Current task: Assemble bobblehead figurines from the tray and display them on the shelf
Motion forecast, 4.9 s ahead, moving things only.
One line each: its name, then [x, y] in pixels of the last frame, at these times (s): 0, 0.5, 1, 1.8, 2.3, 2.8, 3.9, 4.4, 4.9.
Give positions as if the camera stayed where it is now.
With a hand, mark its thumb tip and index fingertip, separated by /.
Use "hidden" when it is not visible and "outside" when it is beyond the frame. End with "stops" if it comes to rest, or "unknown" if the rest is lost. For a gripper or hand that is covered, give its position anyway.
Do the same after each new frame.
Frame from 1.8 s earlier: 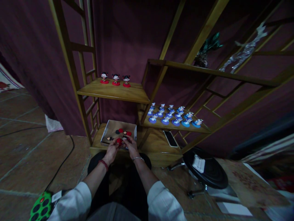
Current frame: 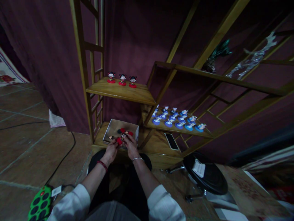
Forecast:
left hand: [119, 143]/[119, 138] [121, 142]/[121, 140] [120, 141]/[121, 141] [115, 138]/[120, 139] [115, 138]/[119, 138] [117, 137]/[121, 138] [120, 139]/[121, 139] stops

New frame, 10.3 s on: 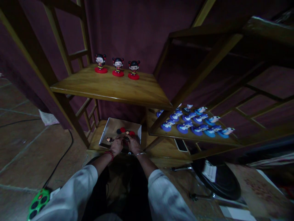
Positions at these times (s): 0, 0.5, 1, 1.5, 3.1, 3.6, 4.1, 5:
left hand: [121, 142]/[124, 140] [120, 141]/[123, 139] [123, 146]/[126, 146] [125, 149]/[126, 148] [127, 150]/[127, 150] stops

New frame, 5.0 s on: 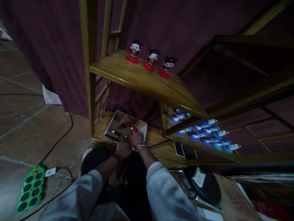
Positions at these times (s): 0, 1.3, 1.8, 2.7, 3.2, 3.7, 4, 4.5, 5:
black-haired bobblehead figurine: hidden [136, 136] [137, 136] [139, 131] [149, 138] [157, 144] [160, 147] [168, 149] [170, 150]
round red figurine base: hidden hidden hidden [133, 130] [140, 139] [145, 144] [148, 148] [153, 149] [156, 151]
left hand: [132, 145]/[131, 144] [131, 140]/[134, 141] [134, 138]/[137, 137] [132, 134]/[134, 131] [140, 143]/[138, 133] [144, 150]/[144, 135] [146, 156]/[145, 136] [153, 160]/[150, 135] [155, 163]/[151, 136]
right hand: [130, 136]/[131, 135] [135, 137]/[134, 135] [138, 138]/[135, 135] [136, 131]/[136, 129] [146, 139]/[144, 134] [153, 150]/[151, 135] [156, 153]/[154, 139] [165, 154]/[161, 140] [168, 156]/[160, 144]

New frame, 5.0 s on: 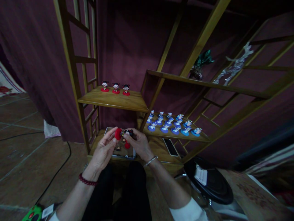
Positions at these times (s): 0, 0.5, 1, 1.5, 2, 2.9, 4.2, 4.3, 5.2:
black-haired bobblehead figurine: [128, 133] [129, 133] [131, 135] [131, 136] [130, 137] [130, 137] [129, 138] [128, 138] [124, 135]
left hand: [116, 139]/[116, 128] [117, 137]/[118, 129] [119, 138]/[120, 130] [119, 139]/[120, 130] [119, 139]/[120, 131] [118, 139]/[120, 132] [120, 142]/[119, 135] [120, 142]/[119, 135] [115, 137]/[116, 132]
right hand: [125, 135]/[123, 132] [126, 135]/[124, 132] [127, 135]/[127, 133] [127, 137]/[126, 134] [126, 137]/[124, 136] [126, 138]/[124, 135] [124, 138]/[123, 137] [123, 138]/[122, 137] [119, 139]/[120, 132]

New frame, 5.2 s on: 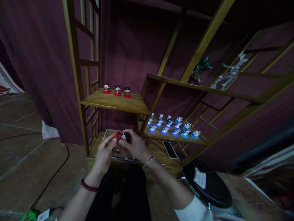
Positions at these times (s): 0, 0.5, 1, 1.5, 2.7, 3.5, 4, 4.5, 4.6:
black-haired bobblehead figurine: [125, 137] [120, 133] [121, 130] [123, 124] [128, 97] [130, 98] [131, 98] [131, 98] [133, 96]
round red figurine base: [118, 137] [117, 138] [118, 136] [122, 129] [127, 104] [129, 104] [130, 104] [131, 103] [132, 101]
left hand: [117, 139]/[117, 134] [115, 139]/[115, 131] [116, 137]/[117, 130] [119, 132]/[118, 123] [122, 109]/[125, 102] [124, 103]/[129, 103] [129, 104]/[128, 103] [131, 103]/[128, 105] [133, 102]/[128, 104]
right hand: [120, 141]/[122, 134] [122, 138]/[121, 128] [122, 137]/[122, 125] [121, 133]/[122, 121] [124, 106]/[127, 97] [128, 106]/[130, 97] [136, 106]/[135, 100] [141, 107]/[135, 106] [141, 106]/[135, 104]

